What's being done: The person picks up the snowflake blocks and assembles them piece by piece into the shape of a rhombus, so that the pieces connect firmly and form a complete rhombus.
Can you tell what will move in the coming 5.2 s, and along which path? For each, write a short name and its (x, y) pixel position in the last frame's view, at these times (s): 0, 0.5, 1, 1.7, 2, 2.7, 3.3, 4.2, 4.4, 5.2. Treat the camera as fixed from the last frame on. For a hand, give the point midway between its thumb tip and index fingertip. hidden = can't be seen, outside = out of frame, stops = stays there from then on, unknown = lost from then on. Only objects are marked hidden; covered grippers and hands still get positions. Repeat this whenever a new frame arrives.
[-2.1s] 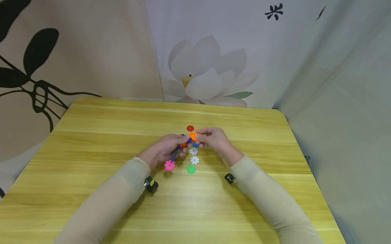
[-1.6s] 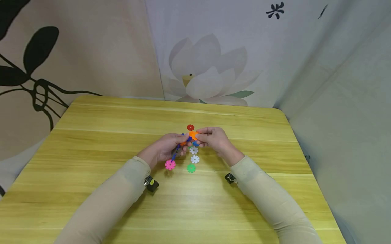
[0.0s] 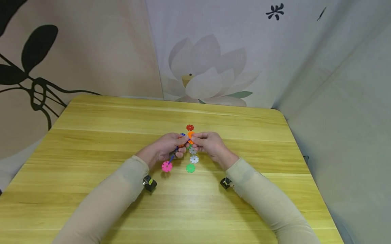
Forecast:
light blue snowflake block: (196, 143) (196, 143) (197, 144) (197, 134) (195, 134) (194, 137) stops
white snowflake block: (193, 150) (193, 150) (193, 150) (193, 150) (193, 150) (193, 150) (193, 150) (197, 141) (200, 132) (196, 133)
right hand: (187, 138) (197, 133) (192, 145) (194, 134) (192, 134) (191, 137) (190, 136) (196, 141) (199, 131) (196, 132)

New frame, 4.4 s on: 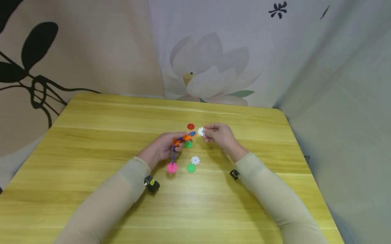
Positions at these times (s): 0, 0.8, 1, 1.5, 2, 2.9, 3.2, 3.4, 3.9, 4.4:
orange snowflake block: (187, 138) (187, 140) (187, 141) (188, 142) (187, 143) (182, 138) stops
light blue snowflake block: (192, 134) (193, 135) (193, 136) (192, 138) (192, 138) (188, 135) (187, 135) (186, 135) stops
white snowflake block: (202, 131) (198, 133) (197, 134) (196, 135) (195, 135) (192, 132) (191, 132) (190, 131) (186, 128) (187, 128)
right hand: (199, 130) (197, 131) (196, 132) (194, 133) (193, 135) (193, 146) (190, 156) (191, 158) stops

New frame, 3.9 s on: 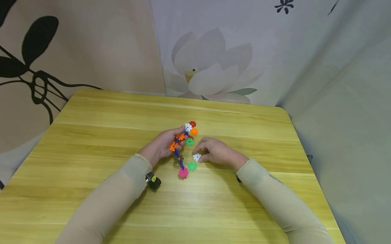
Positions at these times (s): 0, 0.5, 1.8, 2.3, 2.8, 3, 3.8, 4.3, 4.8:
white snowflake block: (197, 157) (199, 156) (199, 156) (203, 140) (198, 133) (199, 133) (197, 130) (197, 133) (196, 133)
right hand: (192, 158) (194, 158) (193, 158) (197, 142) (195, 134) (195, 133) (194, 132) (194, 135) (192, 135)

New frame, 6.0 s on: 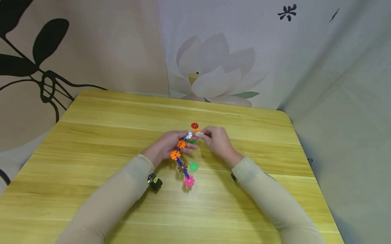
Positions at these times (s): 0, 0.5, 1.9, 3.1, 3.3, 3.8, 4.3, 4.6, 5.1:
multicolored snowflake block assembly: (176, 157) (180, 156) (188, 159) (175, 153) (176, 153) (179, 154) (180, 154) (182, 154) (183, 156)
light blue snowflake block: (185, 139) (186, 138) (190, 140) (175, 136) (177, 136) hidden hidden hidden (185, 138)
white snowflake block: (189, 135) (189, 133) (192, 134) (179, 132) (181, 131) (184, 131) stops
white snowflake block: (199, 134) (192, 138) (194, 139) (181, 136) (183, 136) (186, 136) stops
orange snowflake block: (196, 131) (196, 131) (196, 131) (202, 140) (205, 143) (190, 143) (191, 141) stops
left hand: (189, 133) (189, 129) (192, 133) (179, 129) (181, 129) (183, 129) (184, 128) (184, 128) (187, 131)
right hand: (194, 137) (189, 141) (189, 144) (197, 141) (198, 145) (188, 145) stops

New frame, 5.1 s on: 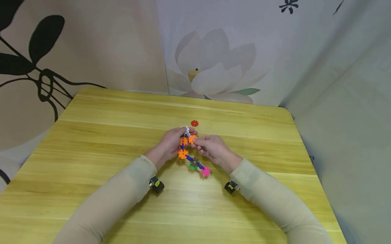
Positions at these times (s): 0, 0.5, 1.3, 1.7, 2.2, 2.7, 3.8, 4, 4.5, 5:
orange snowflake block: (184, 141) (184, 142) (180, 143) (179, 144) (180, 144) (182, 143) (172, 145) stops
light blue snowflake block: (185, 136) (185, 135) hidden hidden hidden hidden (169, 139) (166, 138) hidden hidden
white snowflake block: (185, 129) (180, 127) (176, 129) (176, 130) (177, 130) (178, 129) hidden hidden (165, 133) (166, 132)
white snowflake block: (188, 134) (188, 133) hidden hidden hidden hidden (174, 137) (171, 136) hidden hidden
orange snowflake block: (193, 139) (192, 136) (188, 138) (187, 139) (188, 139) (190, 138) (178, 139) (175, 138) (177, 140) (178, 140)
red snowflake block: (194, 123) (194, 123) (198, 129) (205, 141) (195, 142) (195, 142) (184, 141) (181, 140) (184, 141) (184, 141)
left hand: (187, 129) (185, 131) (185, 132) (184, 132) (184, 131) (185, 131) (175, 132) (172, 131) (177, 136) (178, 135)
right hand: (189, 141) (189, 139) (194, 131) (198, 144) (191, 147) (191, 147) (194, 134) (186, 139) (191, 141) (190, 141)

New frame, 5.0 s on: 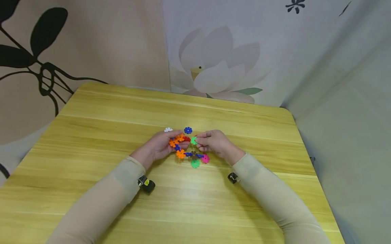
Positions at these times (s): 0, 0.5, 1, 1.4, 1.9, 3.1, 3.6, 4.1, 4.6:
white snowflake block: (169, 129) (169, 129) (170, 128) (170, 128) (162, 128) (161, 124) (163, 125) stops
orange snowflake block: (180, 138) (181, 136) (183, 136) (183, 135) (175, 134) (176, 130) stops
red snowflake block: (186, 139) (188, 137) (188, 137) (189, 137) (181, 137) (183, 131) stops
green snowflake block: (194, 141) (194, 139) (194, 141) (194, 141) (187, 140) (189, 134) stops
dark blue snowflake block: (188, 130) (188, 130) (188, 130) (188, 130) (188, 130) (195, 136) stops
left hand: (180, 133) (180, 131) (182, 130) (183, 130) (175, 129) (174, 124) (176, 126) stops

